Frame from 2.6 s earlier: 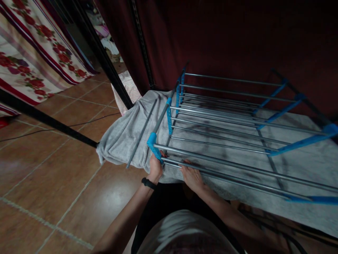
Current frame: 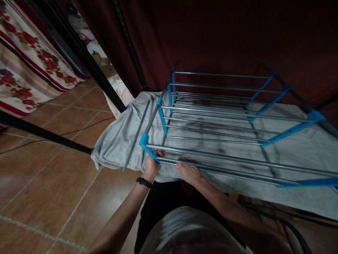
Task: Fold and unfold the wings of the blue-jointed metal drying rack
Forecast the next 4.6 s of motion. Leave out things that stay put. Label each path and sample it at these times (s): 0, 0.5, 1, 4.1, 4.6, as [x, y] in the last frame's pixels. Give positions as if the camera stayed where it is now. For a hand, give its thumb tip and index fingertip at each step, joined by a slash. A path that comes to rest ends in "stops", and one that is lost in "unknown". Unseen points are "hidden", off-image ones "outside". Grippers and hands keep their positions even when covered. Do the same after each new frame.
left hand: [157, 150]/[158, 155] [157, 149]/[160, 156] [157, 149]/[160, 156] [154, 141]/[154, 143] [167, 137]/[163, 130]
right hand: [176, 167]/[176, 166] [177, 167]/[176, 166] [177, 167]/[175, 167] [277, 181]/[270, 175] [211, 146]/[202, 141]

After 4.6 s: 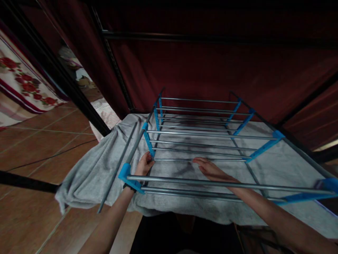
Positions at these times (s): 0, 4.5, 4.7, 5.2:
left hand: [155, 161]/[151, 154] [160, 160]/[158, 158] stops
right hand: [201, 168]/[191, 163] [182, 161]/[185, 163] stops

